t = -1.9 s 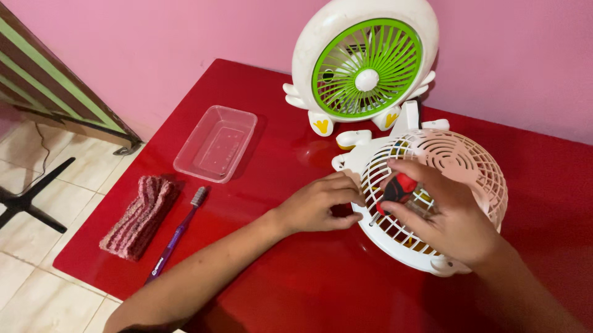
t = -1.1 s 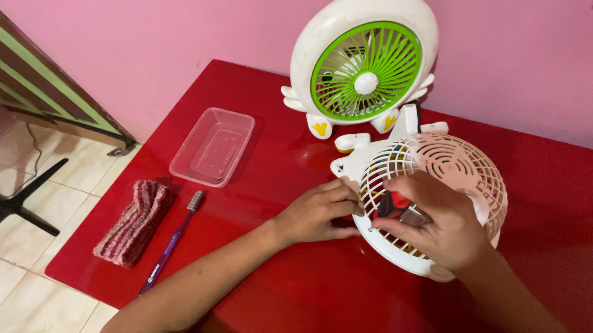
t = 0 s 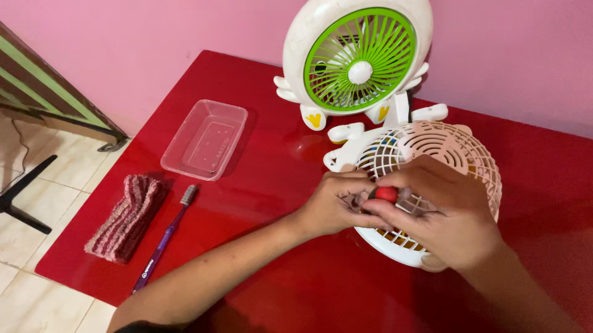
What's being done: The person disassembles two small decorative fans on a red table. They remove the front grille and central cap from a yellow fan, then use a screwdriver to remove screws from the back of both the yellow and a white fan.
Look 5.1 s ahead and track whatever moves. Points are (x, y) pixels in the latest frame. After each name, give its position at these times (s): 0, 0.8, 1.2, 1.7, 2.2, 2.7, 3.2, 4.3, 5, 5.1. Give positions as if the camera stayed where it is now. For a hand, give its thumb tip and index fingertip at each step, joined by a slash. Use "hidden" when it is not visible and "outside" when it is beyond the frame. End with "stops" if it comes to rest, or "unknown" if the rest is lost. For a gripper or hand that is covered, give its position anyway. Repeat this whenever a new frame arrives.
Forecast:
red and black screwdriver: (380, 197) (369, 212) (359, 207) (370, 212) (370, 201) (368, 197) (374, 204) (384, 193) (389, 191) (388, 196)
left hand: (386, 226)/(364, 205) (374, 231)/(363, 211) (376, 228)/(369, 204) (376, 227)/(366, 206) (375, 222)/(378, 201) (380, 216)/(361, 198) (376, 217)/(361, 203) (389, 219)/(361, 201) (381, 219)/(371, 197) (373, 214)/(369, 194)
right hand: (374, 210)/(385, 180) (360, 229)/(358, 201) (360, 225)/(354, 192) (368, 223)/(364, 193) (373, 213)/(365, 181) (363, 205)/(360, 177) (385, 215)/(369, 188) (373, 211)/(383, 175) (387, 209)/(389, 167) (391, 213)/(386, 173)

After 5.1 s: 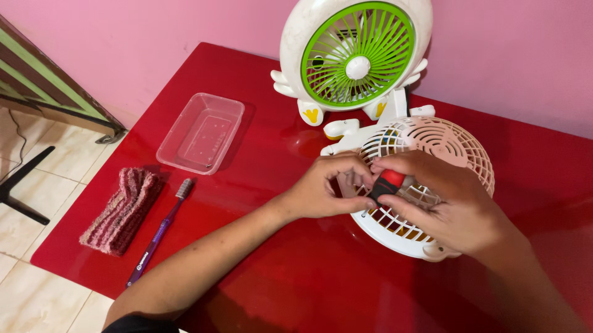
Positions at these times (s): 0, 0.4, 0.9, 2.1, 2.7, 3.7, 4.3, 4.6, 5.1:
red and black screwdriver: (384, 187) (409, 171) (424, 158) (380, 167) (367, 166) (373, 160) (377, 167) (372, 158) (370, 159)
white fan with yellow blades: (415, 180) (411, 175) (411, 177) (434, 174) (437, 180) stops
left hand: (369, 205)/(365, 185) (338, 156)/(329, 146) (330, 164)/(333, 148) (342, 206)/(356, 193) (350, 181)/(361, 167) (370, 187)/(363, 171) (374, 193)/(375, 172) (372, 189)/(376, 166) (367, 189)/(368, 169)
right hand: (386, 204)/(382, 163) (410, 189)/(415, 137) (425, 172)/(437, 122) (377, 180)/(386, 141) (365, 178)/(366, 140) (375, 172)/(374, 119) (381, 180)/(372, 144) (374, 163)/(372, 126) (376, 170)/(368, 133)

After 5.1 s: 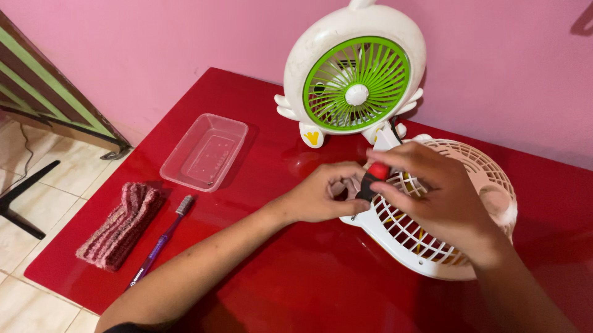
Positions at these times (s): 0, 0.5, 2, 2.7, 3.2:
right hand: (377, 192)/(369, 157) (378, 188)/(371, 149) (373, 186)/(370, 143) (371, 185)/(370, 145) (369, 186)/(370, 139)

